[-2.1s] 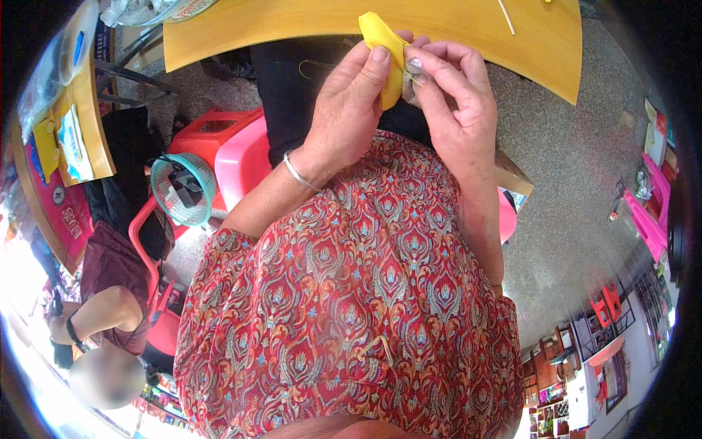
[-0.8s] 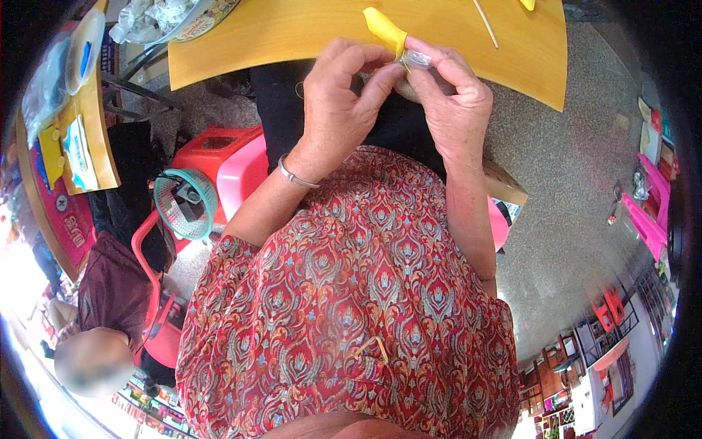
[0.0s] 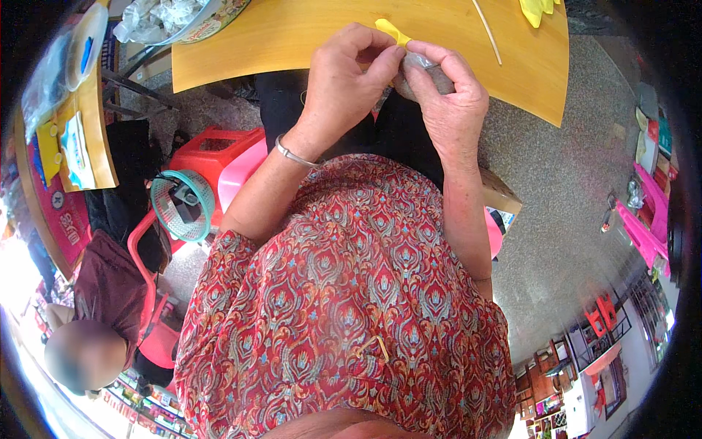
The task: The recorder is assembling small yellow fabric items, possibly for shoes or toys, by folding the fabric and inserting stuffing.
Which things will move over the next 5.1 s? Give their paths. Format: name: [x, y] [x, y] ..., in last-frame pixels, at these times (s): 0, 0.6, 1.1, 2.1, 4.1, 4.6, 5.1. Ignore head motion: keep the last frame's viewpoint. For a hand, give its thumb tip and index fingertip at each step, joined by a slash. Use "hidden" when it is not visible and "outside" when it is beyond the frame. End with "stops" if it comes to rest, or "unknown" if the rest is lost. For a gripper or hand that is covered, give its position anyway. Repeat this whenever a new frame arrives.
yellow fabric pouch: [393, 32] [400, 47] [418, 45] [414, 42] [412, 78] [397, 85] [390, 72]
small clear stuffing packet: [426, 75] [431, 71] [441, 75] [451, 73] [440, 81] [431, 99] [406, 102]
left hand: [398, 53]/[393, 50] [400, 72]/[393, 65] [415, 78]/[409, 64] [413, 73]/[401, 59] [400, 58]/[444, 64] [394, 62]/[442, 73] [375, 61]/[431, 56]
right hand: [409, 64]/[417, 47] [416, 62]/[426, 50] [432, 57]/[435, 49] [430, 61]/[441, 39] [412, 98]/[420, 65] [422, 113]/[453, 77] [401, 125]/[414, 92]

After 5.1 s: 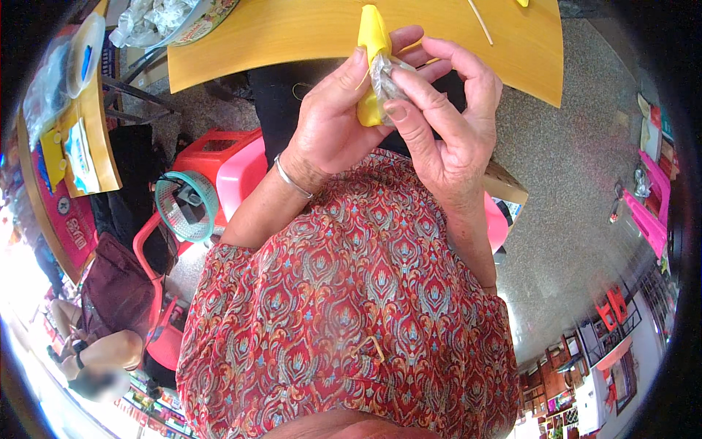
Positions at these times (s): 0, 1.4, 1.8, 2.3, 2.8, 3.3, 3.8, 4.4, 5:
yellow fabric pouch: [373, 53] [392, 51] [401, 85] [404, 78] [382, 64] [366, 65] [353, 56] [376, 46] [367, 49]
small clear stuffing packet: [392, 81] [407, 102] [422, 112] [426, 91] [413, 87] [408, 81] [388, 81] [405, 65] [402, 71]
left hand: [356, 43]/[416, 36] [399, 60]/[430, 58] [405, 67]/[436, 89] [427, 89]/[435, 78] [397, 69]/[407, 62] [396, 72]/[387, 53] [384, 60]/[375, 45] [362, 46]/[389, 38] [339, 41]/[386, 39]
right hand: [388, 104]/[398, 70] [407, 79]/[409, 51] [419, 79]/[421, 44] [428, 64]/[433, 47] [425, 58]/[428, 46] [417, 72]/[421, 58] [385, 103]/[392, 54] [412, 67]/[416, 42] [378, 101]/[395, 69]

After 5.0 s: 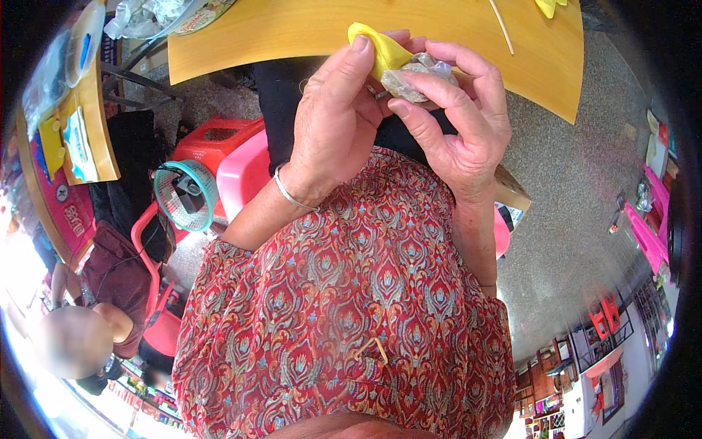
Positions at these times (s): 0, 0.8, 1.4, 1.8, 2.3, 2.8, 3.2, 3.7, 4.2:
yellow fabric pouch: [383, 52] [393, 53] [384, 48] [392, 49] [385, 42] [400, 38] [420, 43] [439, 47] [432, 29]
small clear stuffing packet: [419, 79] [425, 72] [414, 82] [424, 83] [417, 85] [424, 67] [438, 77] [454, 80] [443, 75]
left hand: [353, 41]/[404, 41] [373, 51]/[399, 35] [353, 43]/[382, 23] [378, 59]/[393, 29] [399, 70]/[400, 34] [401, 70]/[413, 51] [419, 87]/[413, 53] [419, 76]/[415, 58] [430, 53]/[421, 50]
right hand: [391, 108]/[412, 76] [421, 91]/[431, 68] [421, 96]/[413, 71] [415, 98]/[421, 66] [393, 108]/[403, 58] [419, 75]/[419, 41] [435, 67]/[443, 41] [453, 63]/[462, 42] [437, 63]/[446, 44]

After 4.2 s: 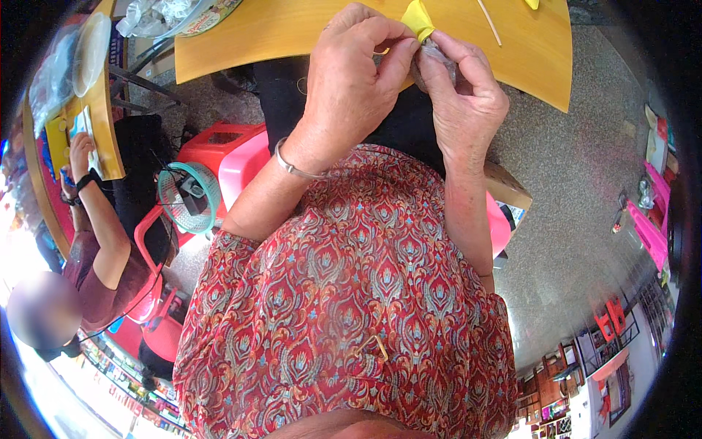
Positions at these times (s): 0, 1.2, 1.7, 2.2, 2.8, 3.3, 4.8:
yellow fabric pouch: [418, 22] [412, 48] [387, 49] [400, 54] [403, 62] [387, 47] [395, 53]
small clear stuffing packet: [432, 66] [449, 64] [430, 73] [438, 66] [421, 82] [440, 55] [421, 75]
left hand: [416, 43]/[407, 41] [408, 58]/[426, 50] [391, 57]/[408, 37] [406, 77]/[419, 45] [389, 63]/[416, 51] [398, 70]/[418, 51] [403, 79]/[406, 36]
right hand: [426, 55]/[433, 36] [426, 48]/[444, 39] [418, 88]/[433, 57] [412, 90]/[423, 60] [420, 71]/[433, 56] [388, 99]/[401, 52] [414, 76]/[421, 44]

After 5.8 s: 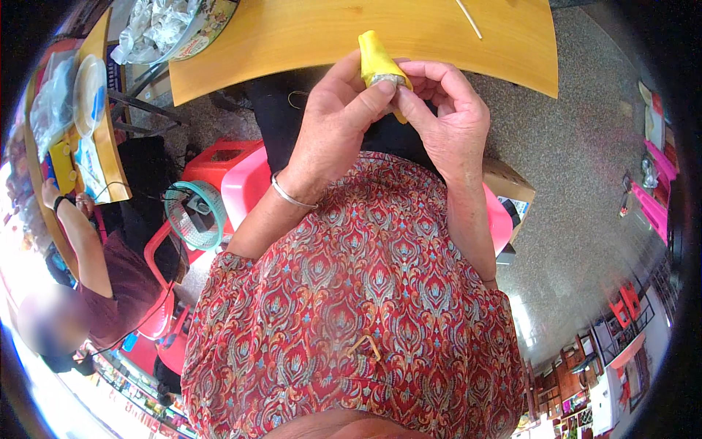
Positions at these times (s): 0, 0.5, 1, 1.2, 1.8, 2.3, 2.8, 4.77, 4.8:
yellow fabric pouch: [378, 61] [359, 57] [371, 53] [377, 45] [370, 51] [369, 100] [356, 85] [351, 59] [353, 59]
small clear stuffing packet: [387, 85] [376, 87] [380, 86] [383, 79] [364, 74] [376, 82] [393, 72] [372, 90] [372, 90]
left hand: [384, 76]/[389, 57] [370, 69]/[374, 49] [369, 64]/[366, 43] [372, 55]/[366, 37] [382, 69]/[359, 39] [371, 59]/[378, 40] [373, 100]/[366, 56] [331, 56]/[348, 29] [330, 55]/[351, 31]
right hand: [394, 93]/[401, 69] [393, 91]/[398, 79] [396, 93]/[400, 88] [399, 86]/[404, 83] [397, 91]/[404, 88] [369, 94]/[370, 49] [382, 93]/[384, 41] [374, 116]/[368, 77] [375, 115]/[368, 76]

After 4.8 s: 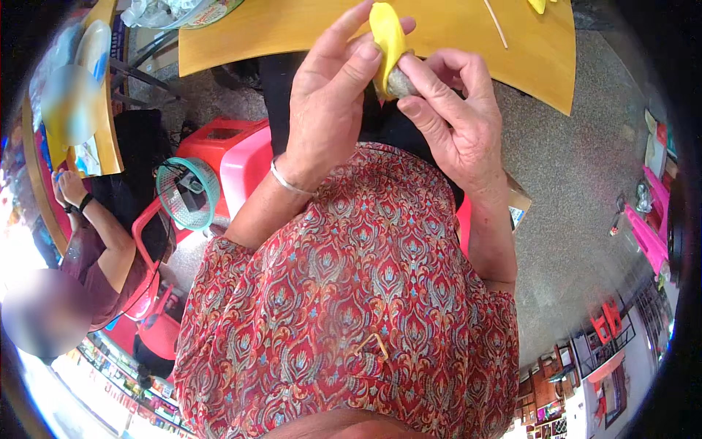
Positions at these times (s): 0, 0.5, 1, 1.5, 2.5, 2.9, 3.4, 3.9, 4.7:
yellow fabric pouch: [387, 44] [402, 50] [444, 81] [439, 65] [434, 81] [427, 74] [407, 79] [408, 87] [406, 78]
small clear stuffing packet: [403, 79] [425, 75] hidden hidden hidden hidden hidden [430, 107] hidden
left hand: [367, 36]/[387, 17] [400, 71]/[404, 54] [451, 122]/[450, 72] [452, 96]/[450, 73] [445, 94]/[452, 92] [434, 92]/[449, 87] [424, 98]/[434, 83] [418, 111]/[430, 78] [401, 81]/[425, 70]
right hand: [401, 105]/[402, 63] [428, 84]/[420, 54] [457, 95]/[464, 58] [461, 74]/[462, 59] [458, 78]/[466, 72] [449, 80]/[459, 73] [434, 108]/[429, 86] [437, 111]/[430, 80] [422, 80]/[433, 65]

